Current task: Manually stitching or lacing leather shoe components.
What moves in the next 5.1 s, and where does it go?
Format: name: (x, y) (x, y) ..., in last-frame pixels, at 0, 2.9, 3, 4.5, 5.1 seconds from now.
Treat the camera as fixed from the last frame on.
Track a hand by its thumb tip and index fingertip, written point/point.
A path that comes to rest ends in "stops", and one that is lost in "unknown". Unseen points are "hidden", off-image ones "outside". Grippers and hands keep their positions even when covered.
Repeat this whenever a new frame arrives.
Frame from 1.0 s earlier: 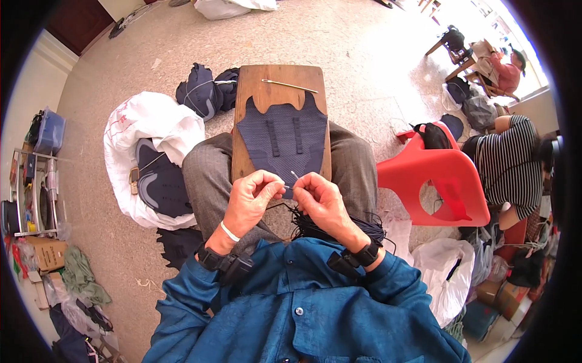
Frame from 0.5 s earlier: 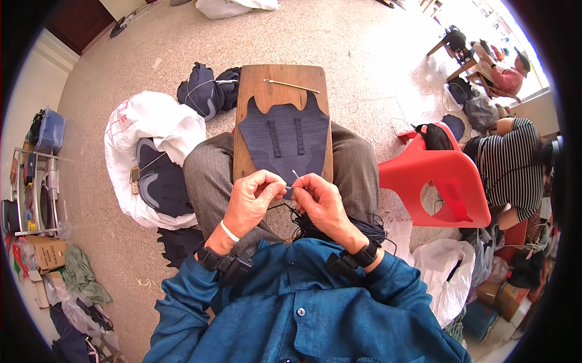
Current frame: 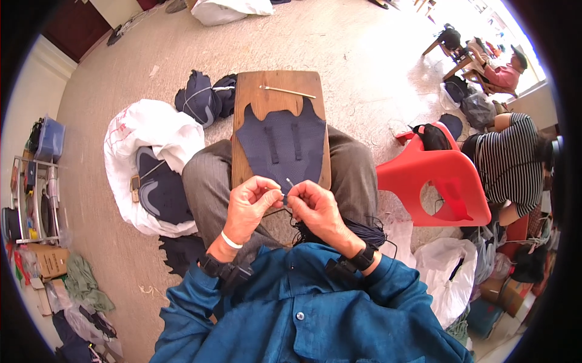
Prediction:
dark shoelace with clear tips: (285, 198) (339, 155) (340, 155) (339, 152) (359, 160)
left hand: (279, 192)/(279, 189) (263, 160)/(262, 158) (263, 159)/(261, 157) (266, 161)/(265, 152) (294, 169)/(293, 156)
right hand: (289, 198)/(290, 199) (288, 175)/(290, 173) (288, 176)/(290, 174) (290, 163)/(292, 162) (314, 159)/(315, 159)

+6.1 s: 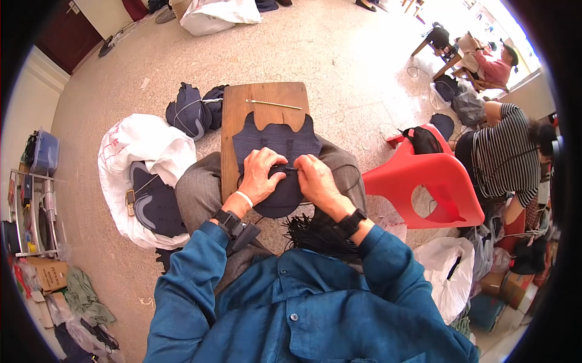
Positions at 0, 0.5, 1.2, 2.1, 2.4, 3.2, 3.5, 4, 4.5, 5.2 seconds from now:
navy fabric shoe upper: (279, 163) (278, 163) (277, 164) (276, 166) (273, 165) (277, 169) (277, 170) (280, 171) (280, 171) (276, 175)
dark shoelace with clear tips: (344, 167) (292, 169) (289, 170) (294, 172) (268, 169) (279, 180) stops
left hand: (284, 175)/(284, 163) (283, 170)/(283, 164) (280, 167)/(283, 164) (279, 171)/(282, 169) (237, 158)/(236, 156) (280, 177)/(274, 171) (254, 180)/(250, 175) (262, 174)/(259, 172) (272, 174)/(272, 172) (272, 172)/(269, 169)
right hand: (300, 170)/(296, 165) (301, 172)/(303, 166) (299, 170)/(302, 168) (300, 167)/(299, 170) (300, 167)/(299, 171) (284, 178)/(278, 173) (305, 157)/(300, 159) (296, 166)/(291, 172) (298, 162)/(289, 166) (294, 161)/(285, 165)

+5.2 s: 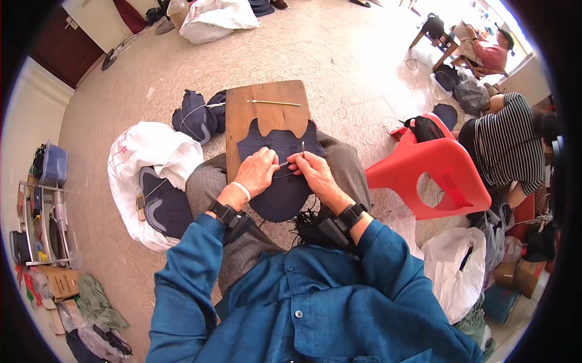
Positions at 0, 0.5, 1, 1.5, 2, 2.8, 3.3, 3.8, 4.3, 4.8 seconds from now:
right hand: (297, 155)/(288, 160) (281, 161)/(280, 163) (281, 163)/(281, 168) (290, 156)/(284, 160) (288, 155)/(283, 158) (285, 161)/(281, 164) (283, 163)/(280, 166) (285, 164)/(282, 165) (283, 165)/(281, 165) (281, 167)/(280, 167)

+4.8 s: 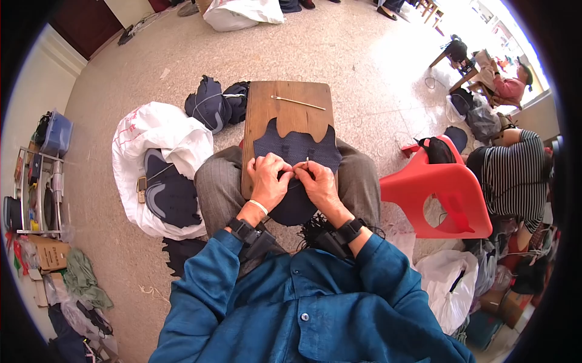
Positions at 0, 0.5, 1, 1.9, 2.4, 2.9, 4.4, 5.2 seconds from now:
dark shoelace with clear tips: (295, 177) (285, 178) (289, 176) (292, 181) (289, 170) (298, 167) (305, 149) (299, 166)
left hand: (290, 174)/(288, 171) (271, 189)/(269, 180) (273, 190)/(267, 179) (270, 213)/(276, 221) (291, 201)/(285, 181) (289, 192)/(278, 185) (306, 150)/(308, 156) (290, 191)/(290, 186)
right hand: (297, 169)/(295, 169) (295, 175)/(295, 169) (309, 159)/(309, 161) (303, 158)/(306, 159) (310, 152)/(311, 155) (331, 143)/(331, 147) (306, 147)/(300, 145) (320, 141)/(313, 141)

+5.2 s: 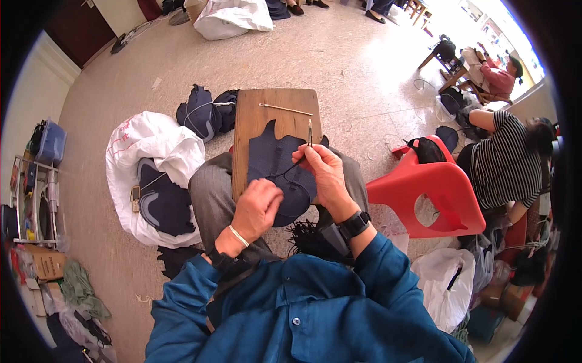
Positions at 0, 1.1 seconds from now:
left hand: (278, 197)/(278, 192) (269, 175)/(265, 182)

